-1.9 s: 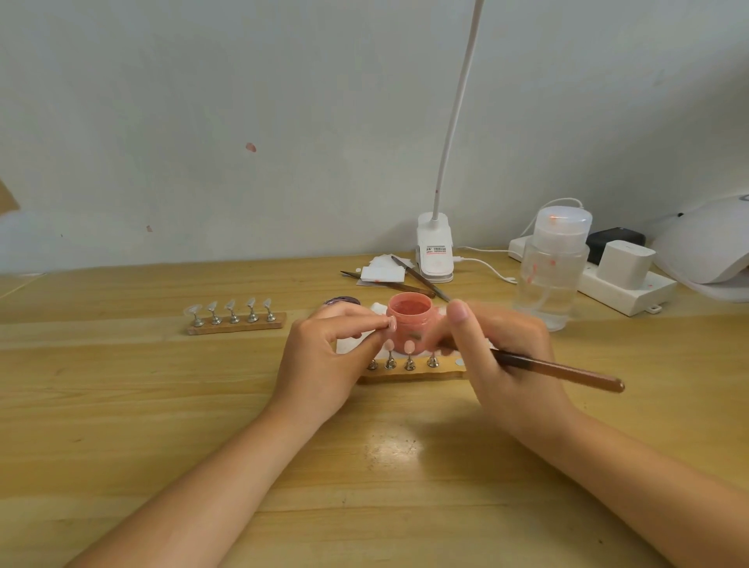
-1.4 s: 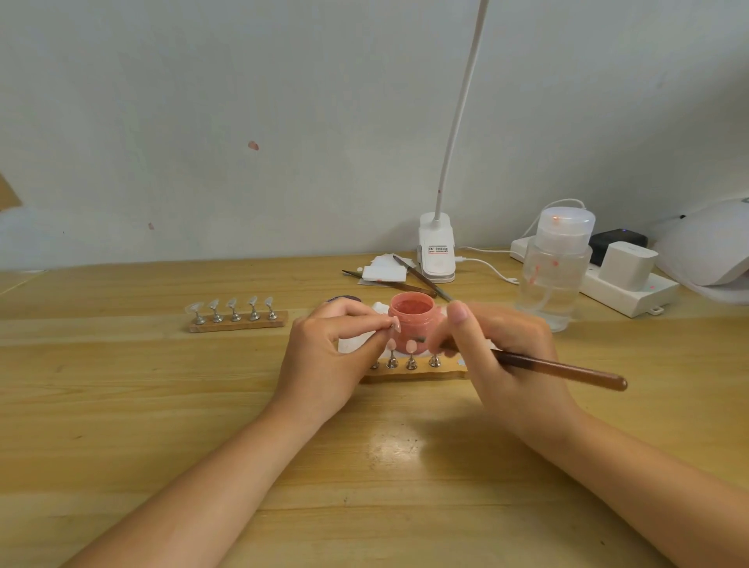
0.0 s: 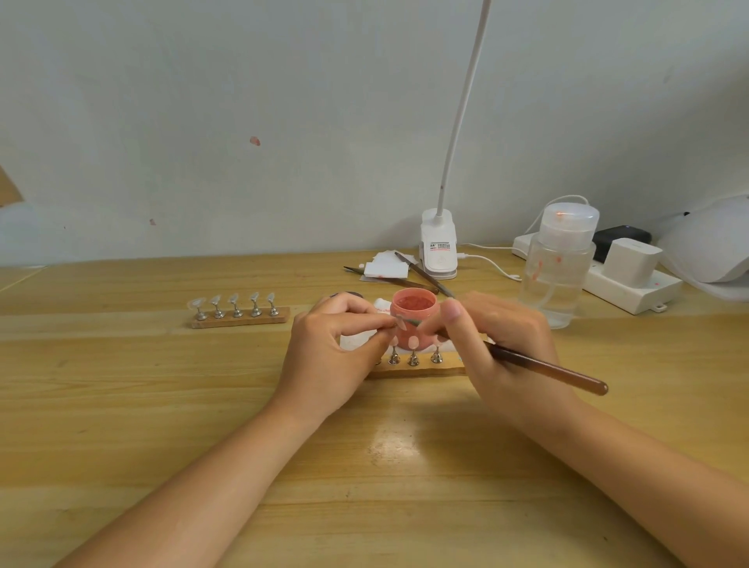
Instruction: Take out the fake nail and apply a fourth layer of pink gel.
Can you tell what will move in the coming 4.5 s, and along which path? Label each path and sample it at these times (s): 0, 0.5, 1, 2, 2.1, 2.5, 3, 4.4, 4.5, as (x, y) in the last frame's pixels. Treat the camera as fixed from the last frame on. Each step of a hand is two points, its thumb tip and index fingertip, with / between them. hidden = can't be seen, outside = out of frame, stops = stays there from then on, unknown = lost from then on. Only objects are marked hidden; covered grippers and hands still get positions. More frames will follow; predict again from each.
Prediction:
brown-handled nail brush: (506, 355) (517, 361) (521, 366) (504, 354) (515, 359) (506, 354) (513, 350) (515, 362) (498, 362)
right hand: (447, 298)/(420, 335) (466, 297)/(427, 332) (456, 302)/(423, 354) (447, 302)/(419, 343) (448, 302)/(424, 357) (447, 297)/(420, 335) (454, 298)/(422, 351) (447, 304)/(420, 345) (440, 304)/(413, 334)

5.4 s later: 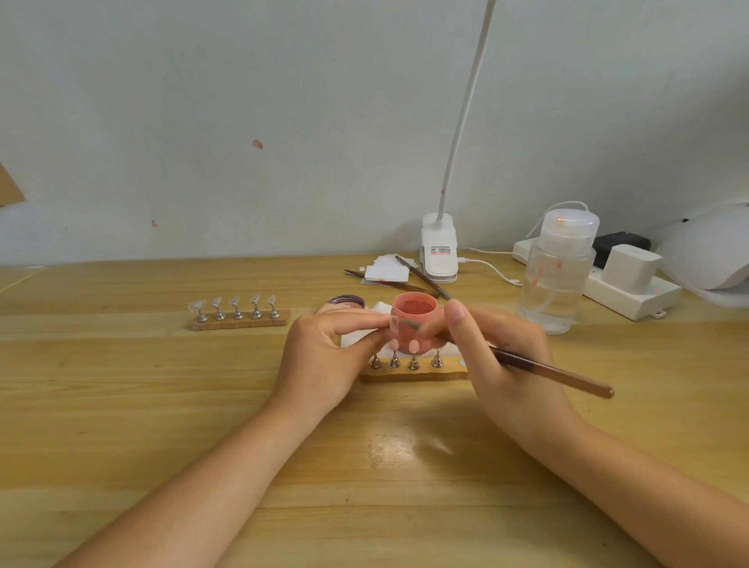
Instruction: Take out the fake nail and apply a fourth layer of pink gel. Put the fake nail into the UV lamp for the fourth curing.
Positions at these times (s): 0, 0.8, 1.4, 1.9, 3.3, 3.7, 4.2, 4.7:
brown-handled nail brush: (506, 357) (475, 355) (481, 353) (523, 345) (498, 336) stops
wooden holder with pink nails: (415, 371) (415, 371) (415, 371) (421, 369) (462, 331) (720, 340) outside outside
pink fake nail on metal stand: (393, 324) (400, 331) (422, 337) (466, 353) (512, 310) outside outside outside
left hand: (393, 330)/(396, 308) (410, 337)/(414, 326) (435, 358)/(429, 327) (416, 370)/(389, 336) (447, 352)/(432, 305) (705, 367)/(664, 315) outside outside
right hand: (448, 303)/(420, 347) (396, 344)/(413, 322) (411, 341)/(425, 322) (455, 345)/(461, 323) (521, 344)/(522, 342) (713, 343)/(741, 353) outside outside

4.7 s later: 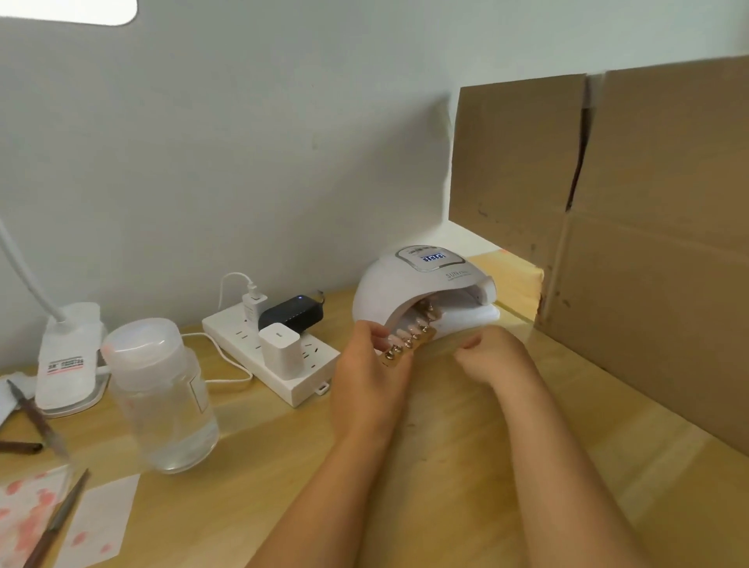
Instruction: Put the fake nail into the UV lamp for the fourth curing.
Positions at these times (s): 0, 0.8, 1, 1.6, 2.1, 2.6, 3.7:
wooden holder with pink nails: (406, 345) (405, 344) (404, 345) (407, 345) (406, 344) (427, 347) (436, 314)
wooden holder with pink nails: (421, 312) (452, 317) (496, 331) (527, 318) (535, 312) (525, 302) (525, 302)
pink fake nail on metal stand: (423, 327) (419, 321) (420, 321) (423, 321) (423, 322) (460, 342) hidden
left hand: (409, 346)/(390, 330) (407, 346)/(390, 343) (407, 347)/(389, 342) (410, 347)/(393, 339) (409, 346)/(392, 339) (421, 350)/(395, 326) (381, 335)/(376, 297)
right hand: (464, 352)/(455, 355) (449, 332)/(468, 337) (490, 350)/(522, 355) (500, 318)/(525, 339) (497, 321)/(499, 306) (448, 363)/(448, 355) (427, 299)/(448, 324)

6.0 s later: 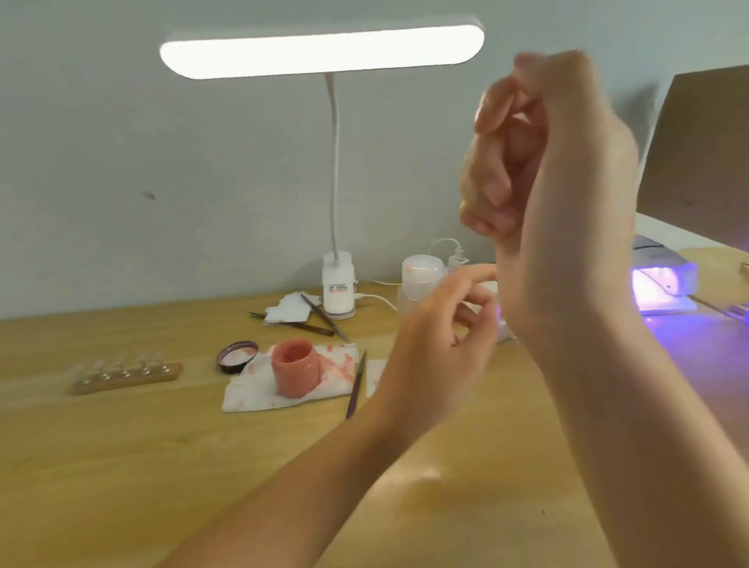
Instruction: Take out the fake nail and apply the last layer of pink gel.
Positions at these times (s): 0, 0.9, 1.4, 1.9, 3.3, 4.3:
brown-handled nail brush: (355, 396) (379, 411) (382, 321) (308, 317) (397, 270) (353, 286)
wooden holder with clear nails: (128, 377) (128, 377) (128, 377) (128, 377) (296, 409) (291, 411)
clear fake nail on metal stand: (83, 375) (83, 375) (83, 375) (83, 375) (254, 398) (252, 397)
left hand: (478, 312)/(505, 314) (228, 366)/(243, 356) (198, 356)/(195, 323) (108, 383)/(39, 315) (268, 415)/(265, 394) (261, 402)/(254, 405)
right hand: (503, 70)/(491, 137) (338, 376)/(340, 363) (331, 284)/(337, 322) (228, 280)/(198, 317) (329, 252)/(314, 282) (282, 295)/(310, 318)

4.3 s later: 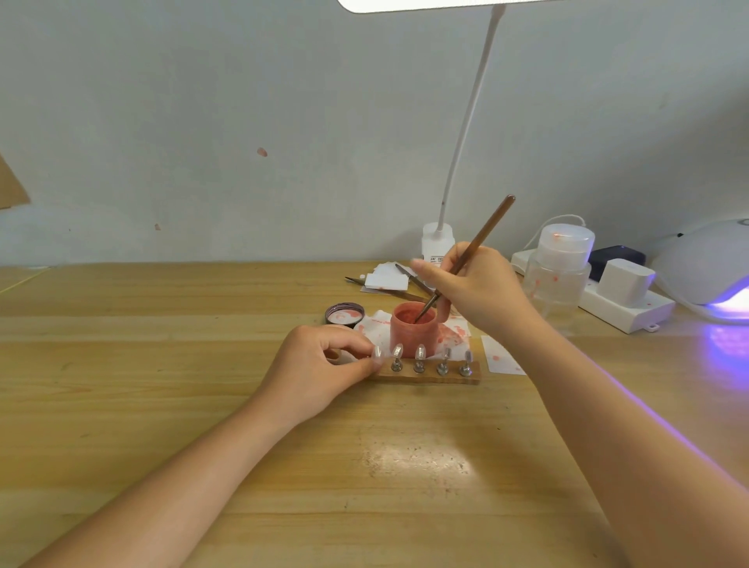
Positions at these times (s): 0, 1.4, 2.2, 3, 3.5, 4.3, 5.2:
brown-handled nail brush: (467, 255) (517, 246) (498, 366) (491, 375) (446, 357) (438, 362) (438, 367)
clear fake nail on metal stand: (376, 355) (370, 333) (379, 341) (380, 346) stops
left hand: (382, 362)/(382, 363) (377, 339)/(381, 332) (380, 349)/(380, 343) (386, 354)/(382, 345) (387, 357)/(389, 350) (392, 358)/(388, 348) (392, 361)/(390, 352)
right hand: (410, 253)/(438, 280) (456, 245)/(482, 262) (420, 321)/(414, 349) (422, 320)/(407, 356) (376, 367)/(398, 324) (376, 359)/(393, 338) (373, 356)/(396, 342)

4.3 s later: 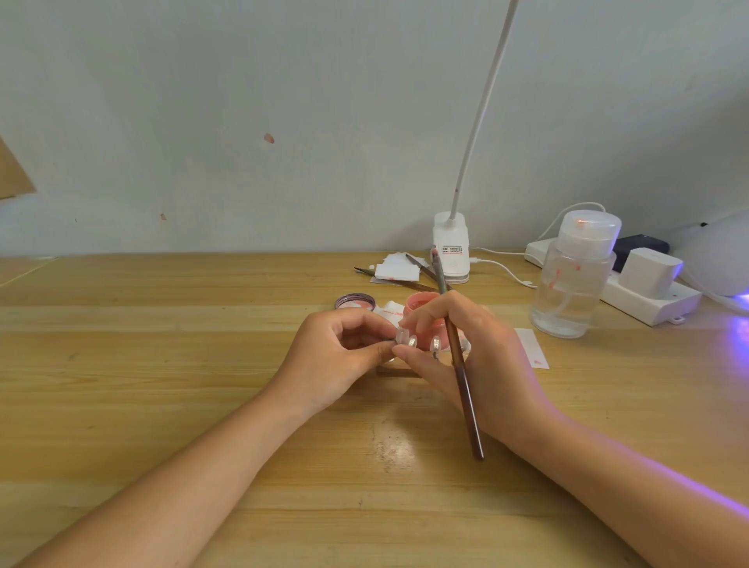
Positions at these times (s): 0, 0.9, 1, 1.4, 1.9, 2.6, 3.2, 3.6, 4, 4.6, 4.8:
brown-handled nail brush: (456, 354) (456, 359) (455, 357) (462, 353) (521, 365) (501, 380) (503, 379) (512, 379) (497, 374) (499, 376) (503, 379)
right hand: (390, 350)/(409, 329) (387, 348)/(411, 333) (389, 349)/(410, 329) (386, 351)/(413, 322) (475, 304)/(419, 292) (443, 328)/(418, 370) (444, 325)/(421, 368) (449, 320)/(423, 366) (440, 317)/(420, 362) (450, 318)/(421, 364) (452, 319)/(423, 362)

